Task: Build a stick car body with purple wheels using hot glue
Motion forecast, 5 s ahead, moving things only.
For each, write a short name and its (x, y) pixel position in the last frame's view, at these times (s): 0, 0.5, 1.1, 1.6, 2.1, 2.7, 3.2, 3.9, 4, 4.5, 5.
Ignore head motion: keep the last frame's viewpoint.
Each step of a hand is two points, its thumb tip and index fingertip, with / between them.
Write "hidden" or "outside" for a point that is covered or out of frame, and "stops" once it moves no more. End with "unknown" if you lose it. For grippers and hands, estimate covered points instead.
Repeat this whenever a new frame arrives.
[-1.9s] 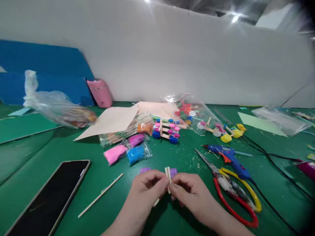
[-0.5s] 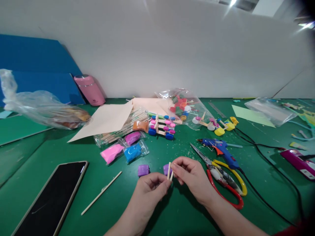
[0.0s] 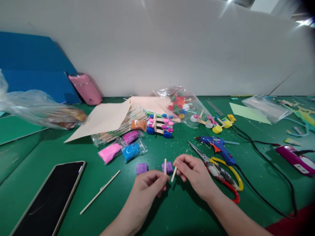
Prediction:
short wooden stick: (165, 168) (166, 170) (171, 182) (165, 173) (162, 171) (161, 173) (162, 173) (162, 175) stops
short wooden stick: (175, 172) (177, 194) stops
blue hot glue gun: (218, 145) (218, 145) (218, 145) (218, 145) (225, 139) (211, 163) (209, 170) stops
left hand: (169, 175)/(170, 183) (168, 175)/(170, 183) (172, 180)/(172, 188) (167, 174)/(165, 182) (163, 171)/(161, 178) (162, 173)/(160, 180) (163, 174)/(161, 181) (164, 176)/(163, 182) stops
right hand: (175, 161)/(177, 170) (176, 184)/(174, 185) (169, 170)/(171, 180) (225, 155)/(227, 150) (227, 153)/(226, 152) (210, 184)/(208, 181) (208, 189)/(201, 178) (210, 194)/(202, 184) (210, 192)/(201, 181) stops

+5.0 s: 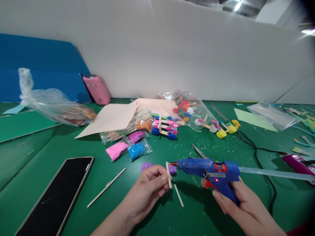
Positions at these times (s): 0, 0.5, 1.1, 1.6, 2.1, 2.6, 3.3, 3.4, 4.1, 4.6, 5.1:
blue hot glue gun: (214, 172) (217, 179) (217, 178) (218, 179) (218, 180) (218, 181) (220, 183) stops
right hand: (214, 192)/(205, 183) (217, 199)/(207, 191) (217, 196)/(207, 189) (217, 198)/(207, 188) (218, 200)/(208, 190) (220, 200)/(209, 191) (219, 202)/(209, 192) (220, 202)/(210, 190) (219, 201)/(209, 191) (220, 204)/(210, 194) (221, 204)/(210, 194)

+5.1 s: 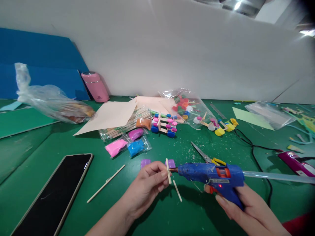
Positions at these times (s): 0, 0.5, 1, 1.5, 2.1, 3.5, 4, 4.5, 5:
blue hot glue gun: (218, 178) (217, 178) (221, 184) (222, 186) (223, 187) (225, 190) (224, 189) (225, 190) (226, 192)
right hand: (218, 197)/(208, 189) (219, 198)/(209, 190) (219, 204)/(211, 193) (221, 205)/(213, 194) (222, 206)/(213, 195) (221, 207)/(212, 200) (222, 206)/(212, 197) (222, 208)/(214, 198) (223, 210)/(214, 201)

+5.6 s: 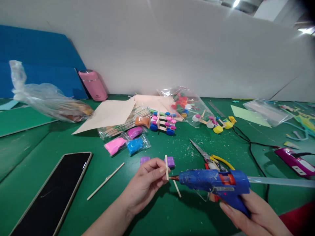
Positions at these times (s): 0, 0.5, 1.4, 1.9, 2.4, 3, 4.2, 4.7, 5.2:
blue hot glue gun: (222, 186) (222, 186) (221, 183) (220, 179) (218, 175) (217, 170) (216, 166) stops
right hand: (216, 202)/(212, 197) (216, 201)/(213, 199) (219, 200)/(213, 193) (220, 198)/(213, 188) (218, 193)/(212, 188) (217, 187)/(211, 183) (215, 182)/(211, 180) stops

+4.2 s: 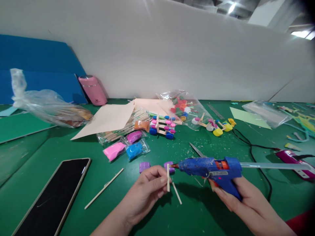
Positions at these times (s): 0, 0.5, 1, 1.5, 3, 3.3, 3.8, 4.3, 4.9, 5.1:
short wooden stick: (168, 178) (168, 178) (168, 178) (168, 176) (161, 165) (160, 161) (160, 163) (162, 169) stops
short wooden stick: (177, 193) (177, 193) (177, 193) (177, 193) (177, 193) (177, 194) (177, 178) (162, 167) stops
blue hot glue gun: (217, 172) (217, 172) (217, 171) (220, 183) (211, 148) stops
left hand: (170, 178)/(168, 183) (170, 178)/(168, 182) (170, 178)/(168, 182) (168, 177)/(167, 181) (161, 166)/(160, 171) (161, 162)/(160, 168) (163, 164)/(162, 171) (165, 169)/(165, 180) (164, 171)/(163, 182) (164, 171)/(163, 182)
right hand: (217, 188)/(212, 186) (217, 188)/(212, 185) (218, 190)/(211, 184) (221, 202)/(216, 197) (214, 155)/(216, 147) (179, 193)/(176, 190) (179, 181)/(177, 186) (163, 165)/(163, 164) (162, 166)/(161, 166) (162, 166)/(161, 166)

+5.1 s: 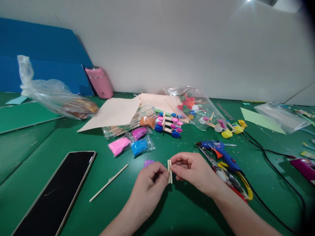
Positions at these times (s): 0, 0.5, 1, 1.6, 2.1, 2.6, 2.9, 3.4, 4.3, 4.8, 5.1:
short wooden stick: (169, 172) (168, 171) (168, 171) (168, 171) (169, 171) (168, 170) (172, 174) (172, 166) (171, 165) stops
short wooden stick: (171, 172) (170, 171) (172, 170) (172, 170) (173, 170) (174, 168) (178, 173) (178, 165) stops
left hand: (170, 172)/(170, 184) (170, 171)/(170, 182) (171, 169)/(168, 181) (170, 170)/(168, 181) (170, 170)/(168, 181) (172, 167)/(170, 178) (174, 170)/(170, 184) (172, 180)/(174, 170) (168, 174)/(173, 167) stops
right hand: (169, 167)/(167, 166) (169, 166)/(168, 164) (168, 166)/(168, 165) (168, 167)/(168, 165) (168, 167)/(169, 165) (172, 160)/(168, 168) (169, 164)/(168, 170) (173, 158)/(174, 164) (170, 159)/(172, 167) (171, 159)/(171, 166) (170, 162)/(166, 164)

